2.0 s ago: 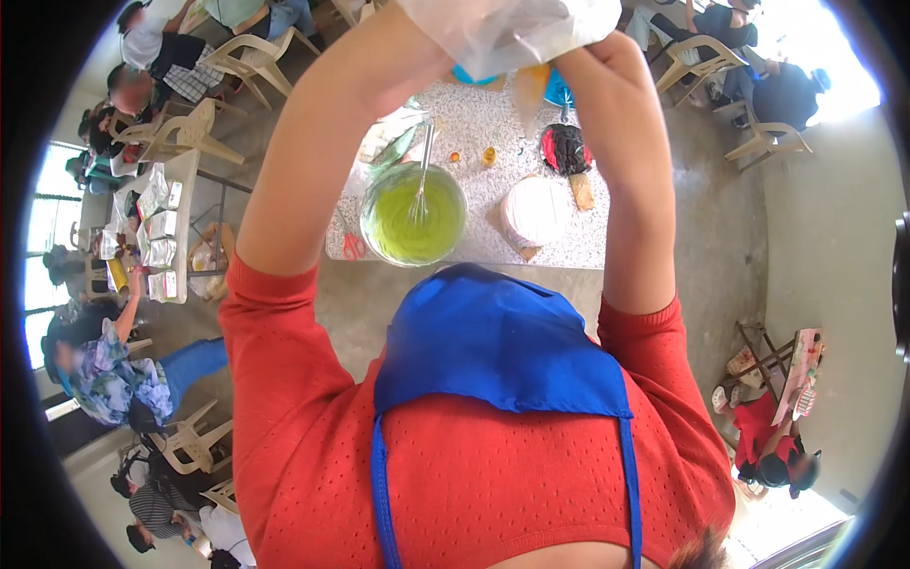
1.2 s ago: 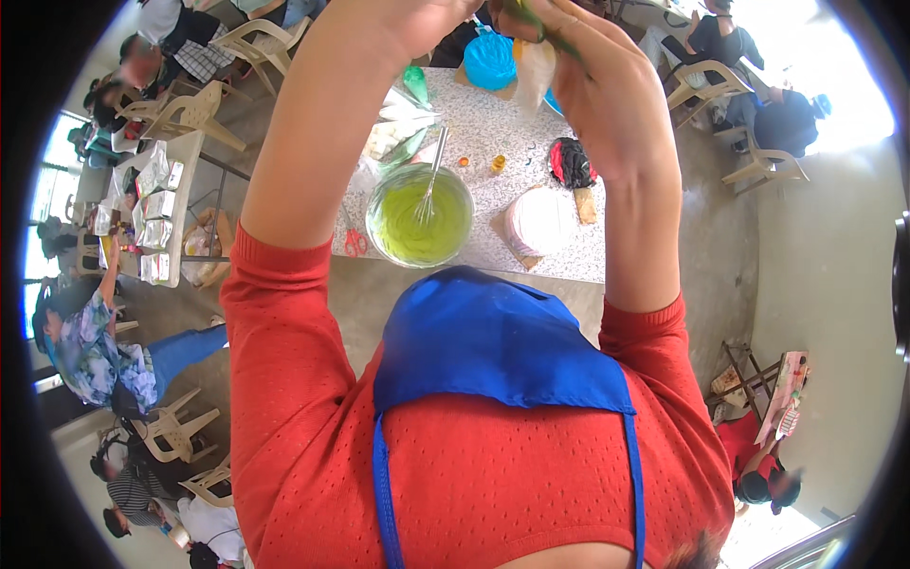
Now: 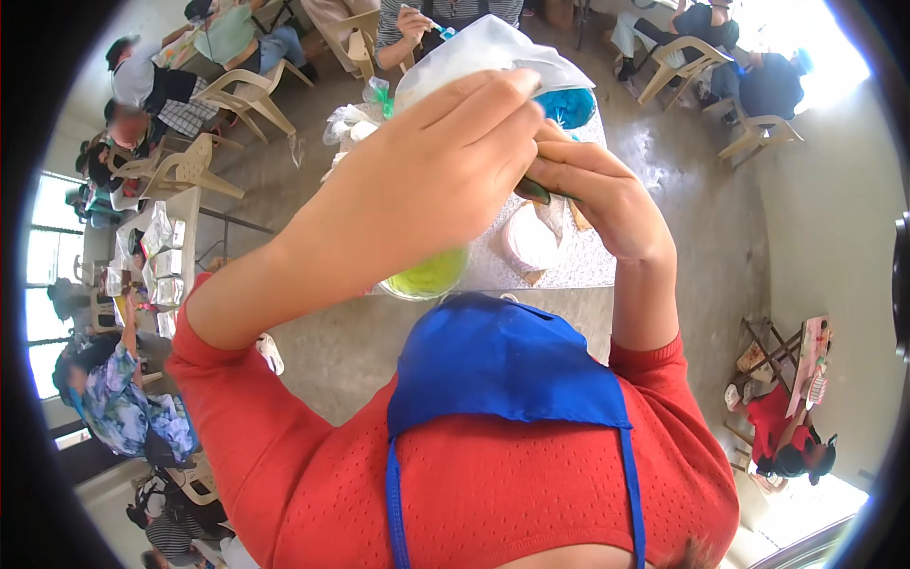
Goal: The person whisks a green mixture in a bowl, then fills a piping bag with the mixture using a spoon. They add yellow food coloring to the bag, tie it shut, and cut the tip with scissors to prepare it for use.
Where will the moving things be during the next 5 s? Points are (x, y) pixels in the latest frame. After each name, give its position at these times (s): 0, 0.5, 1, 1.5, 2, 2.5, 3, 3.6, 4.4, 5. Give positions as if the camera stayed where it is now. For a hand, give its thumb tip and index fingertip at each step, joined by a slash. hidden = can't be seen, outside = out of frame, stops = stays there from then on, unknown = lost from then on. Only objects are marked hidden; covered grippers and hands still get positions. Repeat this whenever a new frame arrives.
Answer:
clear piping bag with yellow icing: (532, 149) (518, 182) (515, 192) (514, 214) (518, 228) (514, 213) (499, 191) (511, 194) (519, 235) (509, 217)
left hand: (489, 166)/(515, 134) (502, 179)/(489, 169) (494, 185)/(477, 195) (494, 187)/(497, 216) (504, 194)/(507, 223) (493, 228)/(504, 215) (435, 195)/(455, 173) (451, 209)/(461, 202) (485, 251)/(491, 230) (475, 235)/(485, 229)
right hand: (543, 169)/(525, 186) (550, 180)/(528, 162) (561, 222)/(573, 211) (589, 261)/(587, 238) (532, 245)/(536, 202) (535, 246)/(540, 188) (540, 251)/(547, 166) (574, 205)/(578, 169) (554, 239)/(549, 223) (545, 214)/(551, 200)

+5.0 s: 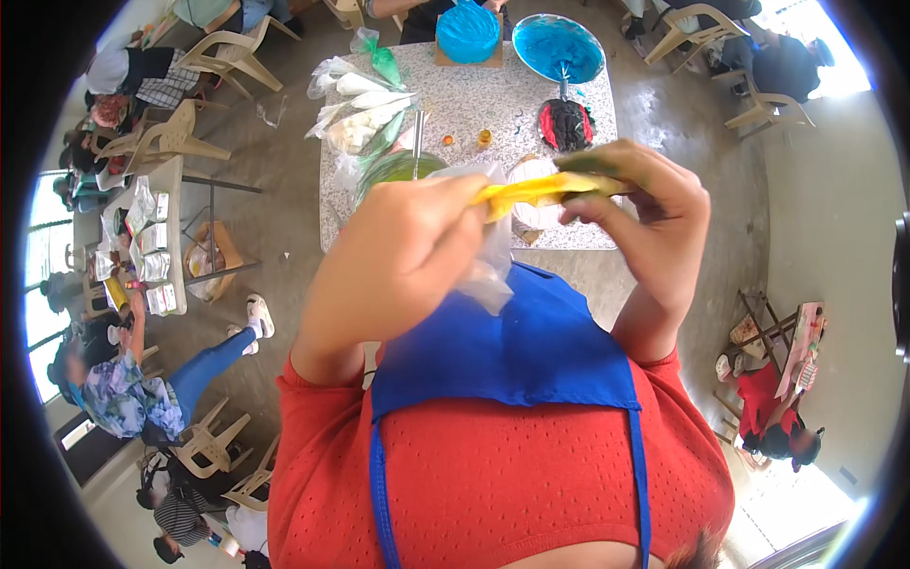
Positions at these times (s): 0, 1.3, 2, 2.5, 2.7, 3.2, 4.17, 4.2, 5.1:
clear piping bag with yellow icing: (518, 192) (537, 218) (511, 220) (489, 241) (497, 245) (499, 236) (484, 226) (482, 226) (460, 228)
left hand: (475, 215)/(487, 204) (497, 247)/(511, 232) (471, 254)/(480, 242) (459, 266)/(489, 255) (459, 252)/(477, 247) (474, 256)/(477, 247) (465, 238)/(455, 255) (463, 239)/(453, 256) (424, 249)/(416, 268)
right hand: (563, 190)/(571, 173) (571, 224)/(570, 162) (572, 233)/(575, 152) (523, 248)/(502, 215) (524, 230)/(513, 217) (532, 226)/(531, 224) (512, 229)/(508, 206) (513, 228)/(510, 206) (554, 192)/(558, 152)

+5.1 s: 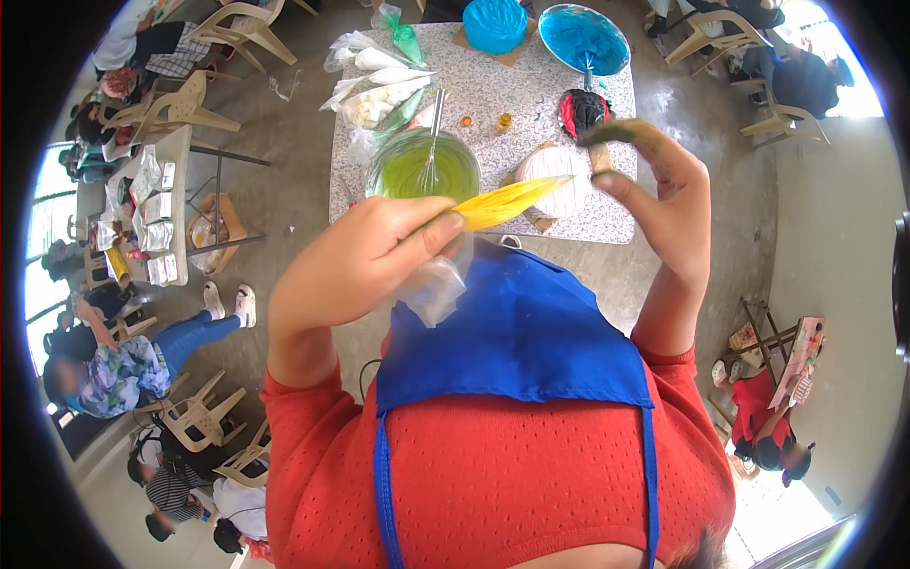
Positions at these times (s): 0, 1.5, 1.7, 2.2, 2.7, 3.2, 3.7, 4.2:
clear piping bag with yellow icing: (492, 208) (491, 231) (487, 232) (467, 222) (410, 238) (330, 317) (296, 350) (297, 325)
left hand: (453, 226)/(441, 246) (453, 238)/(437, 264) (444, 237)/(429, 267) (418, 229)/(405, 266) (376, 267)/(396, 265) (312, 344)/(337, 353) (275, 380)/(304, 382) (280, 351)/(305, 357)
right hand: (591, 179)/(597, 140) (558, 226)/(562, 217) (565, 225)/(570, 215) (593, 205)/(597, 198) (467, 229)/(467, 206) (354, 307)/(338, 281) (307, 324)/(300, 312) (304, 328)/(299, 314)

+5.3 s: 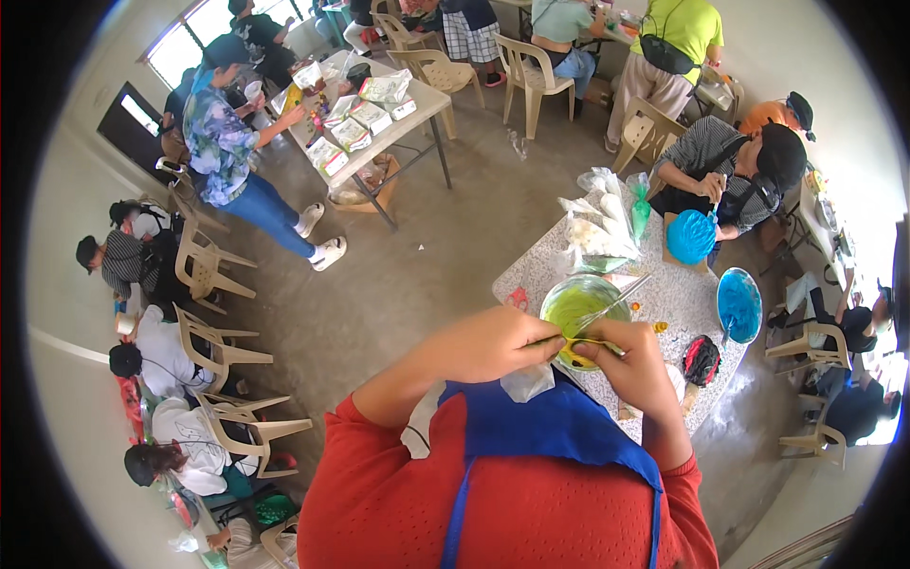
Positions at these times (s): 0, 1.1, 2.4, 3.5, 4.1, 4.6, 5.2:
clear piping bag with yellow icing: (572, 350) (589, 323) (598, 333) (631, 315) (613, 325) (600, 318) (595, 324)
left hand: (559, 346)/(554, 349) (560, 317)/(548, 333) (581, 320)/(554, 336) (592, 314)/(596, 330) (593, 322)/(592, 343) (575, 308)/(578, 327) (585, 325)/(568, 345)
right hand: (576, 351)/(583, 347) (663, 315)/(663, 303) (628, 350)/(626, 345) (672, 317)/(669, 309) (629, 329)/(629, 329) (634, 363)/(666, 310) (613, 326)/(618, 318)

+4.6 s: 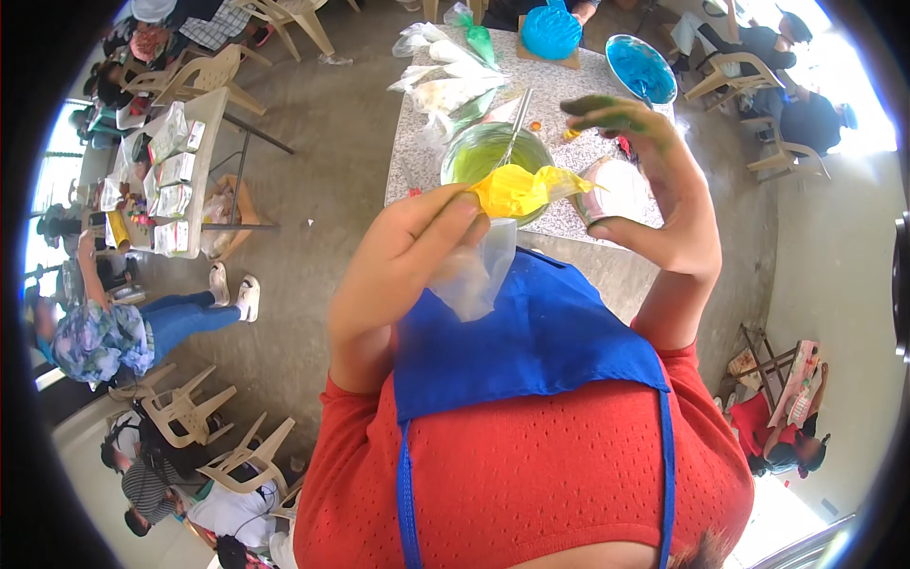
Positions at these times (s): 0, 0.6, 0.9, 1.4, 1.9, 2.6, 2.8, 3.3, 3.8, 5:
clear piping bag with yellow icing: (509, 191) (508, 199) (509, 187) (514, 216) (516, 202) (539, 189) (537, 195) (524, 199) (524, 192) (483, 172)
left hand: (468, 203)/(491, 217) (497, 212)/(494, 245) (479, 200)/(476, 239) (504, 215)/(505, 233) (513, 210)/(507, 227) (534, 206)/(532, 235) (524, 205)/(525, 227) (518, 190)/(519, 219) (522, 179)/(523, 206) (419, 163)/(434, 196)
right hand: (592, 218)/(591, 129) (533, 185)/(532, 171) (572, 172)/(558, 135) (516, 208)/(524, 193) (528, 204)/(531, 190) (541, 194)/(537, 178) (546, 195)/(540, 173) (543, 202)/(538, 182) (538, 204)/(536, 188) (569, 194)/(564, 185)

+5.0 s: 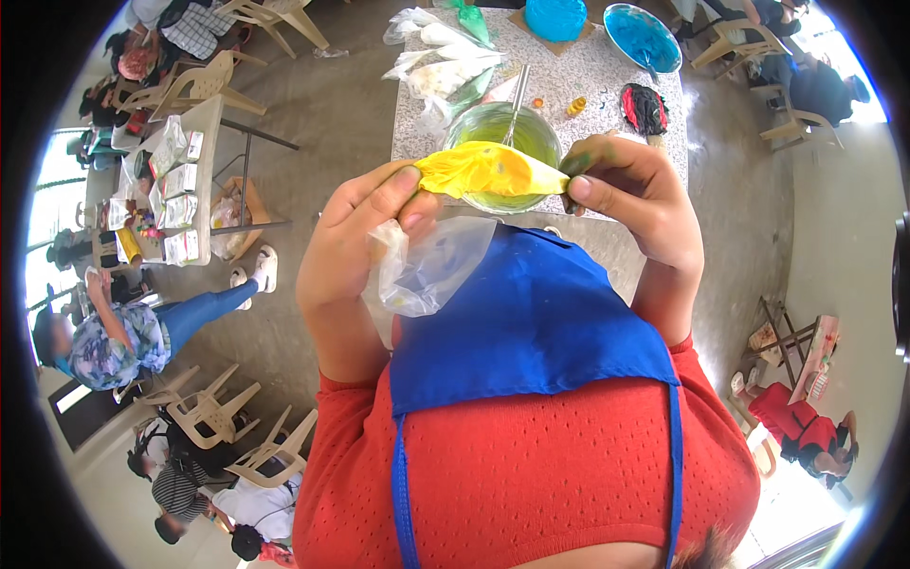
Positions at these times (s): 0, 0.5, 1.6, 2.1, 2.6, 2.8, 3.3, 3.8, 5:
clear piping bag with yellow icing: (472, 171) (483, 185) (461, 206) (477, 219) (514, 173) (491, 157) (449, 114) (430, 117) (472, 132)
small orange bottle cap: (537, 102) (537, 102) (537, 102) (537, 102) (537, 102) (537, 102) (537, 102) (537, 102) (590, 103)
left hand: (401, 168)/(420, 201) (442, 219)/(464, 173) (440, 213)/(443, 132) (444, 224)/(456, 149) (486, 186)/(486, 204) (466, 165)/(463, 187) (430, 130)/(448, 139) (421, 133)/(438, 137) (465, 151)/(481, 153)
right hand: (567, 188)/(563, 176) (564, 171)/(567, 152) (493, 199)/(484, 193) (526, 210)/(511, 199) (515, 194)/(501, 175) (556, 147)/(557, 125) (562, 105)/(555, 100) (543, 111)/(540, 105) (595, 110)/(583, 100)

